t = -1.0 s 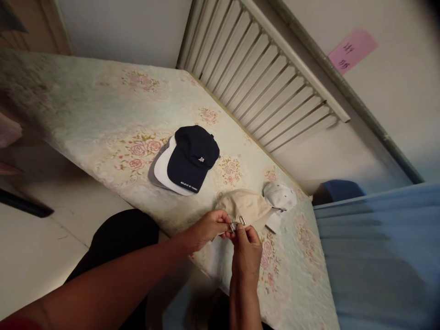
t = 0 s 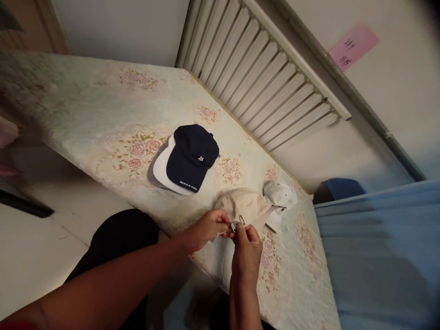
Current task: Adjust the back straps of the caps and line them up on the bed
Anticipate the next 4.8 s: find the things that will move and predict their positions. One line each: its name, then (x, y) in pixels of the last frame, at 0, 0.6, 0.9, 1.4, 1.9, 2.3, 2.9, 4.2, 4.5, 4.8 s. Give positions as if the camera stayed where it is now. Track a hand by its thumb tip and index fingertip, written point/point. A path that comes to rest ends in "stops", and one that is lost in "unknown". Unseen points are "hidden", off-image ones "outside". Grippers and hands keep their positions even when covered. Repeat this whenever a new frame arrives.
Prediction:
left hand: (229, 228)/(228, 225) (230, 228)/(229, 225) (231, 227)/(229, 226) (231, 226)/(227, 222) (232, 227)/(227, 225) (233, 229)/(228, 224) (232, 227)/(227, 223) (216, 213)/(217, 218) (218, 209)/(220, 212) (229, 219)/(233, 217)
right hand: (240, 223)/(236, 232) (240, 221)/(236, 231) (240, 222)/(237, 232) (237, 223)/(233, 232) (237, 223)/(233, 232) (236, 223)/(232, 232) (237, 226)/(231, 232) (251, 226)/(253, 221) (248, 226)/(249, 224) (237, 225)/(236, 227)

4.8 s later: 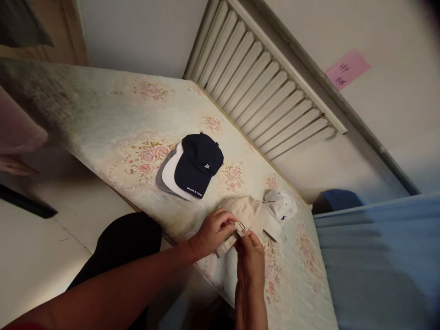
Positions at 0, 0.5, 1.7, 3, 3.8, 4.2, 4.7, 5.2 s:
beige baseball cap: (244, 216) (241, 216) (240, 218) (266, 237) (275, 240) (286, 255) (295, 259) (303, 264)
left hand: (233, 226)/(237, 224) (232, 229)/(232, 234) (228, 231)/(230, 236) (232, 214)/(235, 220) (218, 230)/(216, 241) outside/(267, 280) (323, 293)/(316, 286) (328, 292)/(320, 296)
right hand: (241, 232)/(240, 234) (236, 234)/(234, 243) (234, 235)/(232, 246) (303, 235)/(303, 227) (324, 254)/(325, 247) (340, 273)/(337, 264) (341, 301)/(328, 289) (354, 322)/(338, 301)

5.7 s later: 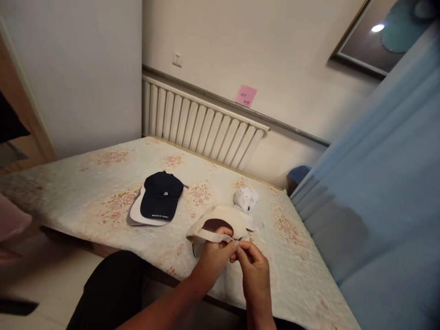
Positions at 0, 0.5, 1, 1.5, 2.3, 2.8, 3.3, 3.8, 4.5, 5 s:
beige baseball cap: (217, 227) (219, 228) (218, 227) (215, 227) (216, 227) (216, 226) (214, 224) (211, 225) (243, 230) (213, 251)
left hand: (239, 243)/(233, 237) (237, 249)/(234, 237) (234, 254)/(237, 247) (229, 254)/(228, 247) (226, 252)/(225, 245) (222, 238)/(220, 233) (219, 231)/(216, 228) (221, 234)/(214, 232) (228, 253)/(230, 255) (209, 251)/(208, 249)
right hand: (237, 246)/(233, 247) (235, 248)/(235, 251) (234, 249)/(233, 254) (238, 253)/(235, 256) (229, 249)/(228, 249) (223, 249)/(224, 248) (217, 254)/(215, 246) (232, 241)/(221, 233) (247, 206)/(246, 219) (215, 243)/(210, 244)

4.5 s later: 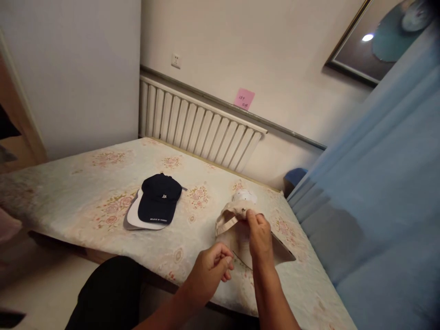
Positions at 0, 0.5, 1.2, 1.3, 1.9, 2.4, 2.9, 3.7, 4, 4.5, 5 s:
beige baseball cap: (245, 234) (213, 255) (211, 261) stops
left hand: (230, 258)/(232, 260) (209, 256)/(208, 253) (206, 261)/(203, 269) (207, 263)/(204, 270) (206, 266)/(201, 274) (206, 264)/(201, 272) (204, 265)/(201, 273) (205, 269)/(201, 273) (201, 269)/(200, 273) (205, 277)/(201, 275) (205, 264)/(201, 274)
right hand: (249, 210)/(247, 223) (216, 248)/(210, 248) (209, 256)/(207, 249) (210, 258)/(208, 245) (214, 263)/(210, 246) (212, 263)/(211, 246) (211, 266)/(209, 249) (209, 266)/(210, 250) stops

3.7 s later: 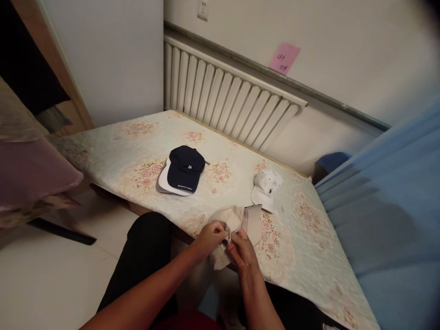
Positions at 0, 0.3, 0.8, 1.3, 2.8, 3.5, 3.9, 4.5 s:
beige baseball cap: (232, 230) (233, 230) (232, 230) (232, 230) (232, 229) (234, 199) (236, 201) (239, 199)
left hand: (226, 234)/(223, 236) (223, 233)/(222, 236) (226, 240)/(222, 238) (226, 230)/(222, 237) (215, 239)/(213, 246) (216, 209)/(215, 190) (237, 256)/(247, 252) (245, 203)/(244, 207)
right hand: (230, 232)/(231, 218) (230, 233)/(231, 220) (229, 234)/(229, 221) (230, 233)/(231, 221) (230, 232)/(231, 233) (252, 196)/(258, 192) (256, 198)/(259, 196) (248, 207)/(246, 202)

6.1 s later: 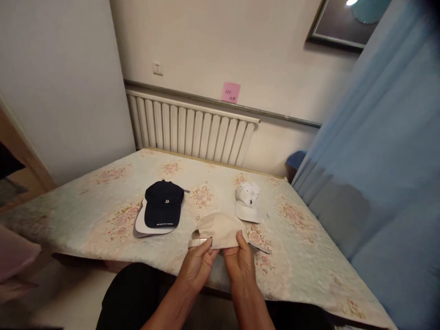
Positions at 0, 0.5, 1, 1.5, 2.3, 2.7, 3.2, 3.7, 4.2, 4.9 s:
beige baseball cap: (222, 232) (221, 233) (221, 233) (224, 232) (223, 234) (222, 231) (222, 230) (224, 228) (223, 221) (223, 223)
left hand: (214, 238)/(210, 228) (210, 237)/(204, 225) (211, 237)/(206, 225) (210, 234)/(215, 230) (211, 235)/(213, 226) (216, 228)/(218, 223) (211, 223)/(213, 223) (193, 224)/(203, 217) (195, 223)/(199, 214) (198, 225)/(201, 216)
right hand: (238, 228)/(234, 221) (237, 228)/(234, 221) (239, 228)/(234, 223) (221, 233)/(220, 226) (223, 233)/(221, 226) (219, 228)/(219, 225) (223, 227)/(225, 222) (233, 226)/(237, 222) (239, 225)/(244, 223) (240, 226)/(242, 220)

